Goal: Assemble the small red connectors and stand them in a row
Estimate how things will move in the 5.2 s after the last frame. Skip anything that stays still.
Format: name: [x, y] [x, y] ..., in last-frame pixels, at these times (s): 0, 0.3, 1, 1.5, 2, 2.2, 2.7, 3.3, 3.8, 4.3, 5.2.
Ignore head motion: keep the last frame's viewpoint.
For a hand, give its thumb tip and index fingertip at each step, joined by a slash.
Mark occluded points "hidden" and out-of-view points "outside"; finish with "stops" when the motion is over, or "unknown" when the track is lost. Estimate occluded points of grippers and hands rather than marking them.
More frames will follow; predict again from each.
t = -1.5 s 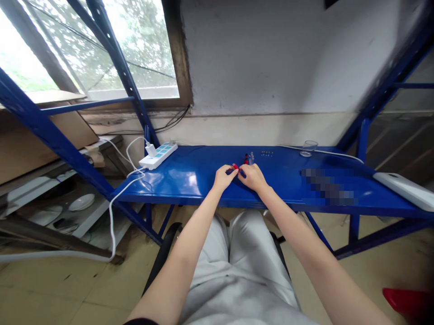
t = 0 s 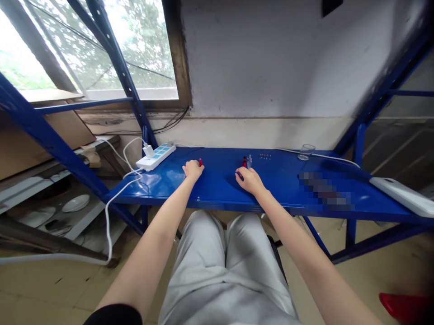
small red connector: [245, 163] [245, 163] [245, 163] [245, 163] [243, 167] [239, 168] [235, 167] [234, 168] [234, 167] [237, 168] [237, 171]
left hand: [202, 166]/[200, 168] [203, 168]/[201, 169] [212, 167]/[211, 167] [243, 173]/[246, 160] [241, 169]/[243, 168] [237, 169]/[238, 169] [233, 169]/[232, 169] [232, 169]/[231, 170] [230, 168]/[230, 167] [234, 170]/[238, 165] [235, 171]/[235, 170]
right hand: [237, 174]/[236, 173] [238, 174]/[236, 173] [252, 170]/[252, 174] [253, 171]/[253, 174] [251, 172]/[252, 173] [250, 172]/[251, 172] [248, 171]/[251, 170] [246, 172]/[246, 173] [244, 173]/[244, 174] [243, 172]/[243, 173] [241, 173]/[240, 174]

